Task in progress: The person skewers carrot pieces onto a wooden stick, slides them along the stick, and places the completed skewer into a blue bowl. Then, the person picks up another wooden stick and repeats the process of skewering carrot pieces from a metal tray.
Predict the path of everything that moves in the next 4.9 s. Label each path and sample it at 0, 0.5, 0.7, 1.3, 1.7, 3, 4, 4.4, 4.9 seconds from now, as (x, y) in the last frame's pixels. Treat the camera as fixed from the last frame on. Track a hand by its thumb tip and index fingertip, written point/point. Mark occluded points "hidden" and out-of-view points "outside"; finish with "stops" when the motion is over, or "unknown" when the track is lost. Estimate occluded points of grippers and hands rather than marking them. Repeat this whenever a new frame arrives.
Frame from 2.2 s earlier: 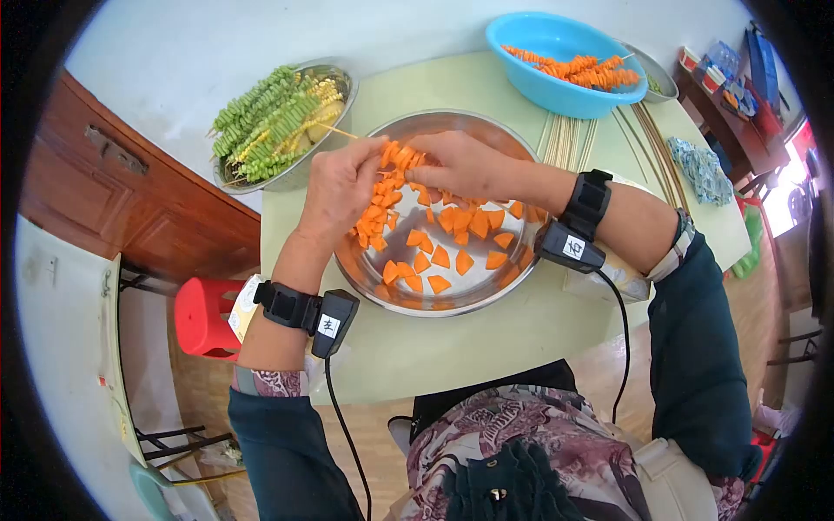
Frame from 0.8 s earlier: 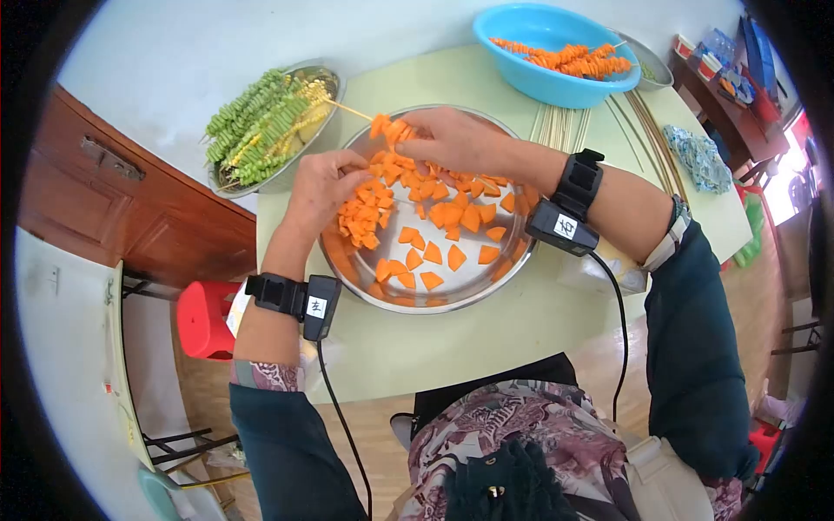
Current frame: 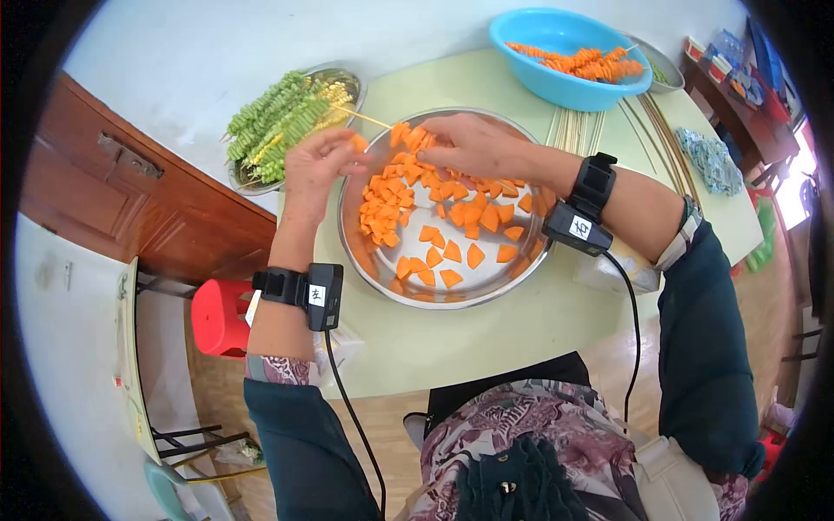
wooden skewer with carrot slices: (425, 141) (423, 144) (422, 146) (421, 150) (421, 158) (422, 163) (421, 161) (421, 161) (418, 141)
carrot piece: (358, 142) (374, 152) (378, 153) (346, 135) (326, 130) (322, 127) (377, 137) (389, 143) hidden
left hand: (349, 143)/(350, 131) (366, 152)/(370, 143) (371, 155)/(376, 146) (339, 137)/(346, 132) (321, 134)/(321, 127) (324, 132)/(321, 128) (374, 142)/(369, 135) (381, 149)/(383, 142) (374, 144)/(373, 134)
right hand: (426, 157)/(430, 157) (423, 158)/(428, 159) (425, 160)/(423, 157) (427, 163)/(418, 154) (428, 171)/(428, 168) (419, 175)/(426, 175) (414, 170)/(422, 181) (417, 173)/(423, 183) (411, 151)/(410, 148)

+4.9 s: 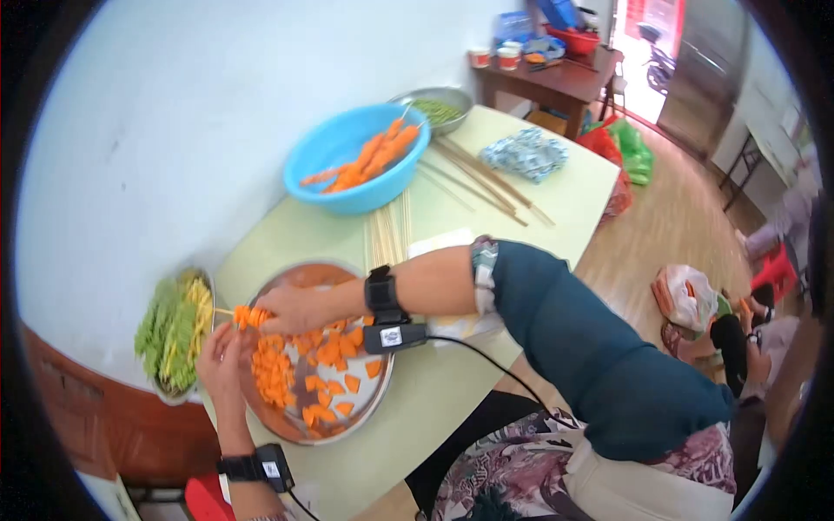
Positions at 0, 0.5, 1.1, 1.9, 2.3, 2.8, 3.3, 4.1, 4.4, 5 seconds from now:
wooden skewer with carrot slices: (262, 319) (261, 305) (248, 325) (257, 298) (257, 327) (270, 331) (270, 323) stops
carrot piece: hidden hidden hidden hidden hidden (220, 331) (195, 334) stops
left hand: (236, 336)/(232, 327) (268, 367)/(270, 348) (270, 372)/(260, 335) (268, 365)/(272, 361) (250, 345)/(251, 339) (222, 336)/(216, 326) (196, 337)/(197, 328) stops
right hand: (260, 331)/(261, 326) (265, 313)/(259, 296) (262, 338)/(245, 317) (262, 311)/(243, 286) (271, 334)/(248, 314) (284, 336)/(262, 320) (284, 333)/(266, 315) stops

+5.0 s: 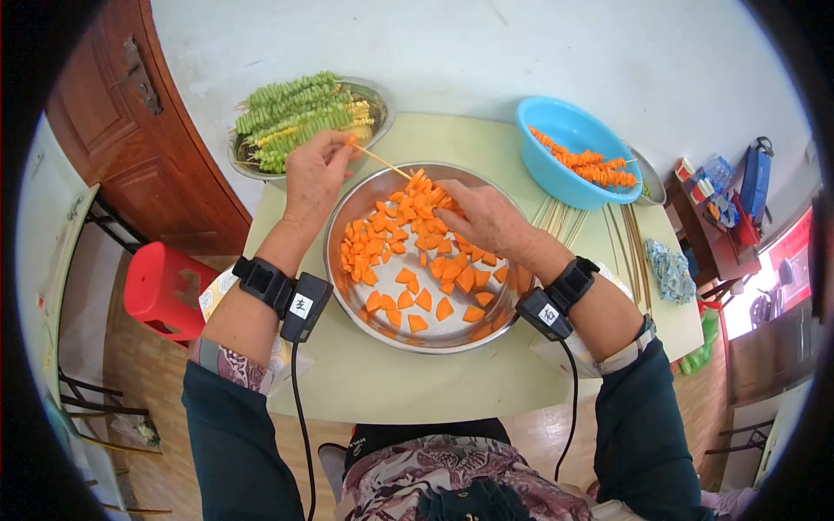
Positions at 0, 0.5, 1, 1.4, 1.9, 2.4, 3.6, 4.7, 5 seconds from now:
left hand: (348, 146)/(353, 142) (346, 147)/(351, 142) (351, 151)/(355, 145) (350, 149)/(350, 144) (348, 147)/(350, 136) (349, 150)/(351, 140) (377, 183)/(382, 175) (354, 151)/(355, 145) (353, 150)/(355, 143)
right hand: (442, 214)/(442, 189) (430, 220)/(433, 214) (432, 220)/(439, 205) (437, 215)/(444, 197) (435, 218)/(442, 201) (421, 220)/(418, 230) (443, 197)/(444, 198) (431, 217)/(436, 206) (433, 217)/(436, 206)

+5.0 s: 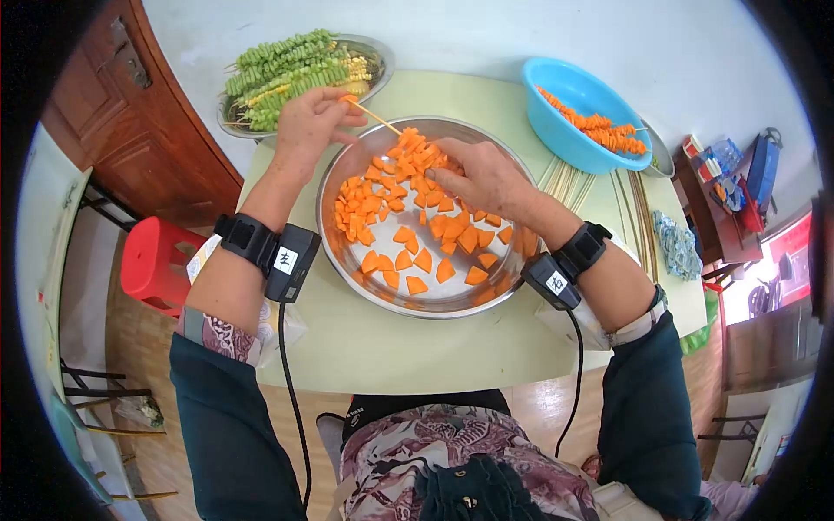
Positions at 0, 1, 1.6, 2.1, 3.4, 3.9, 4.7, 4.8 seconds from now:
wooden skewer with carrot slices: (430, 156) (433, 157) (427, 159) (424, 162) (430, 164) (455, 132) (443, 140) (441, 143)
carrot piece: hidden hidden hidden hidden hidden hidden (373, 132) (360, 114)
left hand: (348, 101)/(351, 95) (341, 104)/(348, 97) (342, 104)/(349, 99) (349, 106)/(354, 103) (392, 142)/(404, 133) (369, 163)/(374, 161) (363, 131)/(371, 119) (353, 115)/(360, 105)
right hand: (434, 171)/(437, 160) (433, 177)/(450, 172) (425, 169)/(424, 186) (423, 180)/(427, 191) (428, 173)/(434, 185) (445, 142)/(450, 151) (437, 154)/(441, 161) (437, 156)/(439, 161)

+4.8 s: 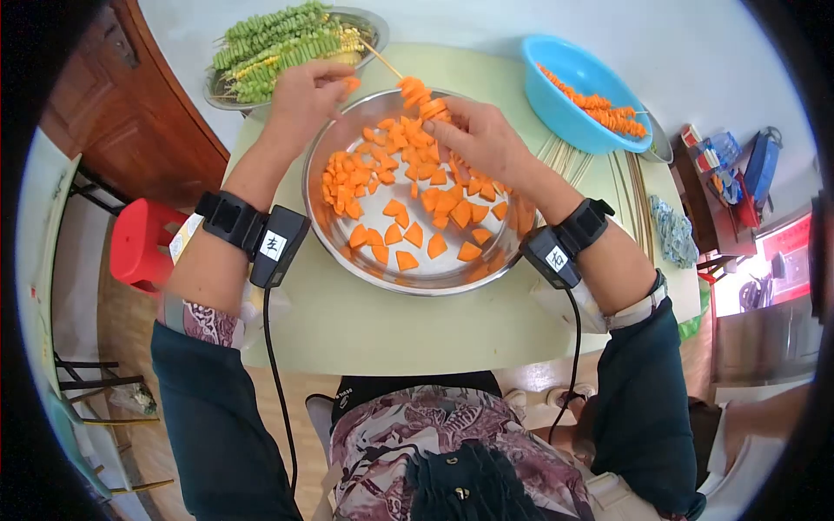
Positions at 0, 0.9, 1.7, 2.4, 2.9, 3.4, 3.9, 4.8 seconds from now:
wooden skewer with carrot slices: (435, 113) (417, 126) (417, 128) (417, 130) (421, 127) (444, 108) (441, 109) (445, 99)
carrot piece: (351, 83) (339, 66) (338, 64) (346, 65) (380, 92) hidden hidden hidden
left hand: (343, 84)/(351, 74) (332, 68)/(336, 59) (328, 68)/(333, 62) (341, 73)/(344, 64) (376, 102)/(383, 91) (365, 112)/(375, 105) (337, 179)/(352, 160) (357, 247)/(372, 213)
right hand: (431, 126)/(434, 132) (422, 146)/(433, 146) (417, 150)/(432, 152) (413, 148)/(433, 161) (420, 146)/(437, 149) (435, 120)/(448, 127) (437, 121)/(446, 121) (436, 116)/(449, 116)

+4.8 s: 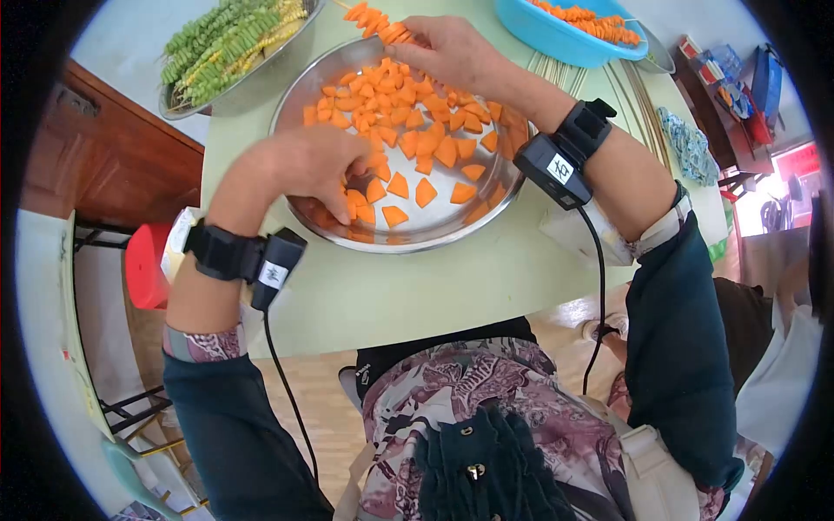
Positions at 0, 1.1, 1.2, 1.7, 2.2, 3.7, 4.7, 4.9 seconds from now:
wooden skewer with carrot slices: (396, 35) (407, 29) (420, 24) (417, 28) (417, 28) (403, 43) (387, 64) (386, 64)
carrot piece: hidden hidden hidden hidden hidden (301, 39) (282, 32) (283, 32)
left hand: (338, 214)/(347, 174) (393, 140)/(422, 122) (368, 116)/(389, 94) (405, 153)/(469, 142) (328, 105)/(347, 76) (297, 43)/(305, 44) (283, 36)/(288, 30) (285, 37)/(290, 30)
right hand: (388, 55)/(407, 52) (399, 42)/(416, 39) (408, 37)/(426, 37) (404, 37)/(420, 32) (407, 38)/(424, 36) (402, 56)/(405, 52) (399, 81)/(403, 65) (399, 83)/(405, 68)

